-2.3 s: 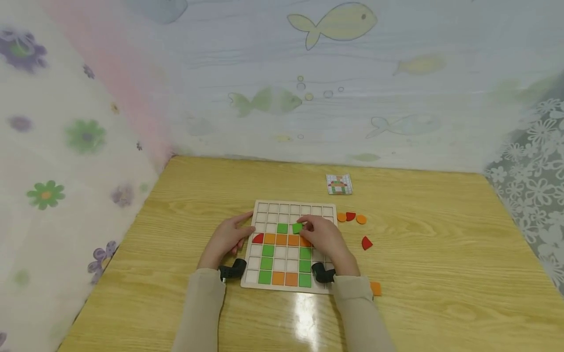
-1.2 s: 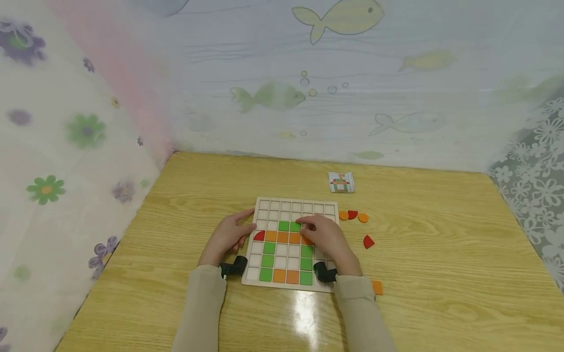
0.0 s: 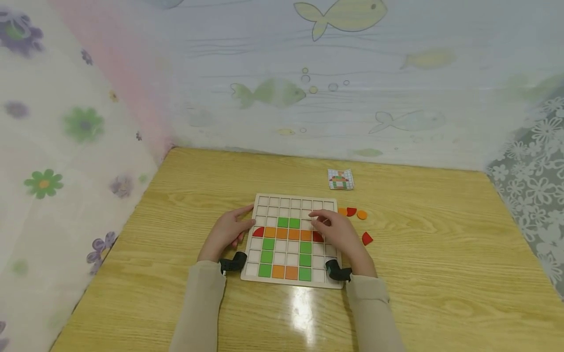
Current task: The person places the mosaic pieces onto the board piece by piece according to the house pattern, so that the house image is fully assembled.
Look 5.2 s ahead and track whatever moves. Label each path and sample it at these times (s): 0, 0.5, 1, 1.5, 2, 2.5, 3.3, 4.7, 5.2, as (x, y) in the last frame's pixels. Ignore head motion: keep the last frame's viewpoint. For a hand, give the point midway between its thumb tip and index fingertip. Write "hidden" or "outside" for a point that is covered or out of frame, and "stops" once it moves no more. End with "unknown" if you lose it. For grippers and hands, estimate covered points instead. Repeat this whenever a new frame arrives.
red quarter-circle tile: (367, 239) (367, 239) (366, 237) (366, 236) (365, 235) (362, 236) (356, 233) (336, 227) (324, 225)
right hand: (308, 219) (314, 223) (345, 222) (355, 230) (358, 235) (355, 237) (348, 234) (331, 229) (318, 226)

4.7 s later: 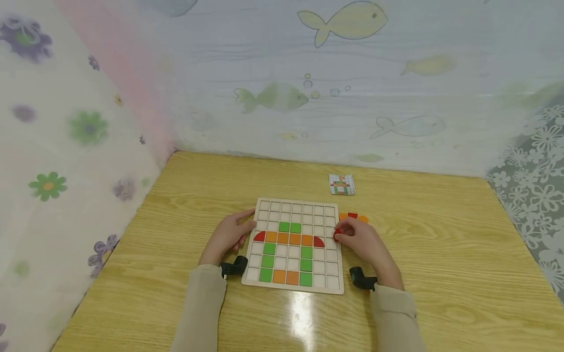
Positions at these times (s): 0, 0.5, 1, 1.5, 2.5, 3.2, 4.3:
red quarter-circle tile: (337, 233) (325, 230) (312, 230) (299, 229) (278, 221) (273, 226) (272, 226)
right hand: (332, 234) (319, 231) (308, 229) (296, 227) (278, 219) (274, 221) (272, 223)

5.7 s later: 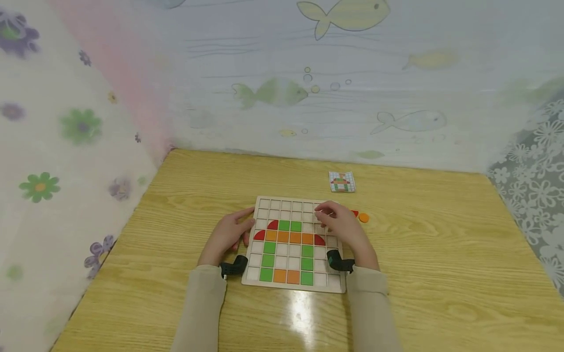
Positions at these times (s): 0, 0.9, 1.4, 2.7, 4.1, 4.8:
red quarter-circle tile: (355, 213) (354, 214) (353, 214) (356, 214) (336, 217) (322, 216)
right hand: (312, 212) (336, 210) (349, 209) (348, 215) (333, 213) (316, 213)

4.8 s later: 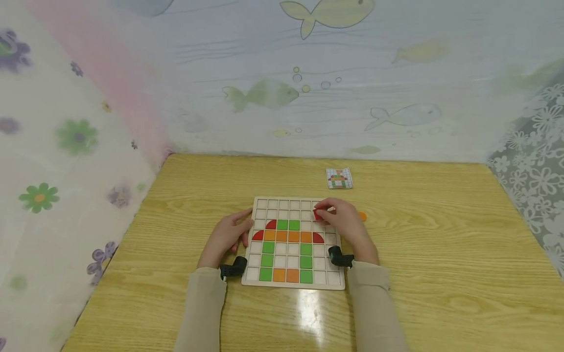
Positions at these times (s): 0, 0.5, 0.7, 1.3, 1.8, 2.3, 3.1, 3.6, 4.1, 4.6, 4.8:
red quarter-circle tile: (318, 214) (312, 219) (308, 222) stops
right hand: (313, 211) (308, 217) (304, 218) (303, 221) (302, 222) (302, 224) (308, 212) (312, 215) (330, 220) (351, 235) (356, 244)

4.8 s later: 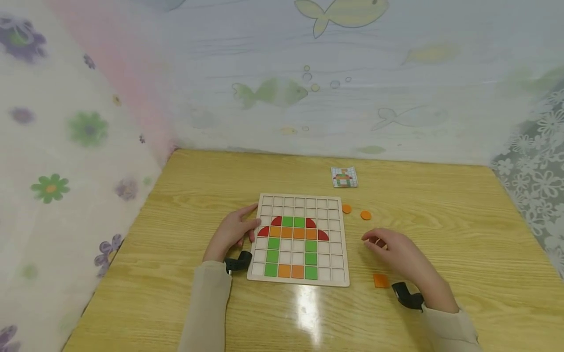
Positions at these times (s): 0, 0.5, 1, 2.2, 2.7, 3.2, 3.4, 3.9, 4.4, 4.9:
orange square tile: (381, 281) (381, 281) (380, 280) (381, 279) (383, 274) (383, 271) (383, 271) (370, 262) (360, 253) (346, 240)
right hand: (361, 242) (369, 264) (371, 276) (373, 280) (370, 274) (371, 271) (371, 272) (360, 263) (354, 252) (340, 241)

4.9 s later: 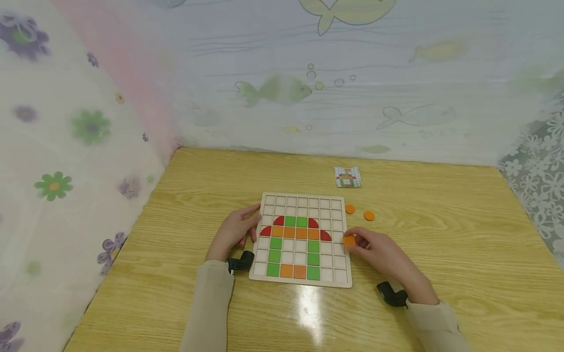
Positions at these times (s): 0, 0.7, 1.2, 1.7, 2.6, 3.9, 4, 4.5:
orange square tile: (349, 241) (327, 222) (317, 215) (311, 212) (302, 211) stops
right hand: (343, 242) (323, 222) (312, 214) (309, 210) (301, 210) (301, 211) (303, 210) (323, 204)

